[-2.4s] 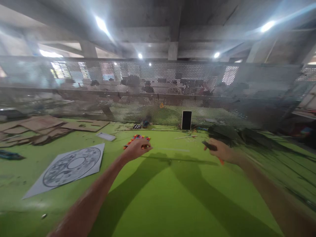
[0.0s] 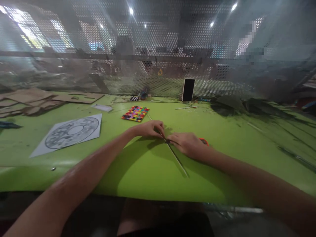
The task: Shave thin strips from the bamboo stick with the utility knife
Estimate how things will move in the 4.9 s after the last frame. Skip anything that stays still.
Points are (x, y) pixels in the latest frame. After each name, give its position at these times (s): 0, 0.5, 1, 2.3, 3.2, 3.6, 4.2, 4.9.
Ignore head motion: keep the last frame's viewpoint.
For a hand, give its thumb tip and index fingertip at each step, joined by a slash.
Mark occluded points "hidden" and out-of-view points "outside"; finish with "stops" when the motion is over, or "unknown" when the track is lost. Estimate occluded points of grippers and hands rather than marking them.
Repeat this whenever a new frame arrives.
orange utility knife: hidden (191, 142) (190, 143) (192, 146) (188, 145) (190, 146) (191, 147) (193, 148)

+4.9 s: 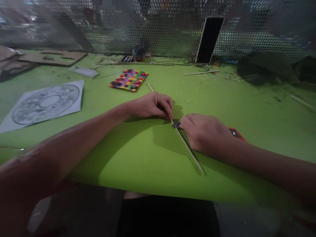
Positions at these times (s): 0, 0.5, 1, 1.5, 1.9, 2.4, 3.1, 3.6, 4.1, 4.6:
orange utility knife: (209, 130) (211, 132) (213, 133) (212, 134) (214, 137) (216, 138) (224, 152) (213, 138) (201, 122) (206, 130)
right hand: (187, 127)/(185, 130) (185, 128)/(186, 132) (185, 130)/(188, 134) (191, 132)/(189, 136) (193, 133)/(190, 139) (191, 135)/(191, 139) (197, 146)/(196, 152) (189, 135)/(187, 138) (176, 121)/(178, 121) (181, 128)/(181, 131)

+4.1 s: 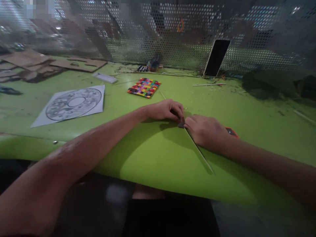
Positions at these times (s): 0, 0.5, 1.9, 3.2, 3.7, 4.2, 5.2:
thin bamboo stick: (187, 131) (186, 133) (195, 103) (188, 70) (141, 13) (163, 56) (195, 118)
orange utility knife: (209, 129) (214, 136) (218, 117) (224, 100) (221, 97) (181, 135) (215, 107)
left hand: (180, 122)/(183, 123) (181, 122)/(183, 124) (187, 97)/(182, 94) (193, 63)/(198, 65) (146, 7)/outside unknown
right hand: (186, 126)/(187, 127) (191, 133)/(190, 136) (196, 114)/(198, 121) (215, 96)/(214, 95) (212, 92)/(213, 95) (169, 149)/(155, 148) (209, 101)/(205, 107)

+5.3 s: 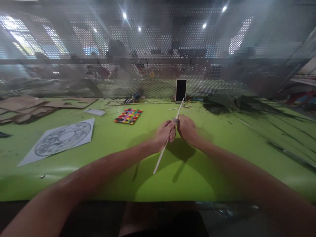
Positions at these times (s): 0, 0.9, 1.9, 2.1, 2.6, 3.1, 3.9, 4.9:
thin bamboo stick: (169, 135) (167, 137) (168, 142) (168, 142) (168, 143) (168, 142) (166, 149) (162, 150)
orange utility knife: (184, 123) (185, 122) (201, 117) (197, 118) (187, 124) (187, 124) (194, 119) (186, 125)
left hand: (176, 121)/(175, 126) (172, 127)/(171, 132) (175, 131)/(172, 137) (175, 131)/(172, 137) (175, 131)/(172, 136) (174, 130)/(172, 138) (176, 137)/(180, 129) (175, 129)/(173, 131)
right hand: (178, 120)/(176, 124) (178, 120)/(175, 123) (193, 115)/(193, 117) (190, 116)/(190, 117) (182, 125)/(180, 126) (182, 124)/(181, 127) (186, 119)/(187, 121) (180, 126)/(180, 129)

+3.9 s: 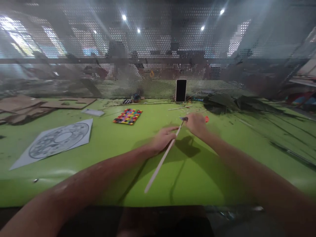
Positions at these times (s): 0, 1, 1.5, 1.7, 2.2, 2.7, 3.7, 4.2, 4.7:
thin bamboo stick: (167, 150) (163, 151) (163, 154) (163, 152) (164, 152) (164, 151) (163, 156) stops
orange utility knife: (195, 119) (187, 125) (188, 125) (188, 126) (187, 127) (188, 125) (189, 126) (190, 126) (187, 127)
left hand: (177, 137)/(181, 129) (176, 130)/(174, 132) (178, 133)/(175, 135) (178, 131)/(175, 134) (179, 132)/(174, 133) stops
right hand: (187, 119)/(187, 121) (181, 126)/(180, 130) unknown

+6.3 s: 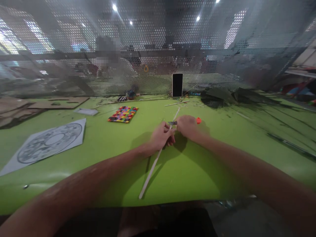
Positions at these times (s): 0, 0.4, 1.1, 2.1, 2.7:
orange utility knife: (185, 122) (188, 121) (185, 123) (192, 117) (185, 122)
right hand: (180, 123)/(179, 125) (180, 120)/(181, 122) (179, 123)/(178, 126) (183, 118)/(184, 119) (179, 123)/(178, 126)

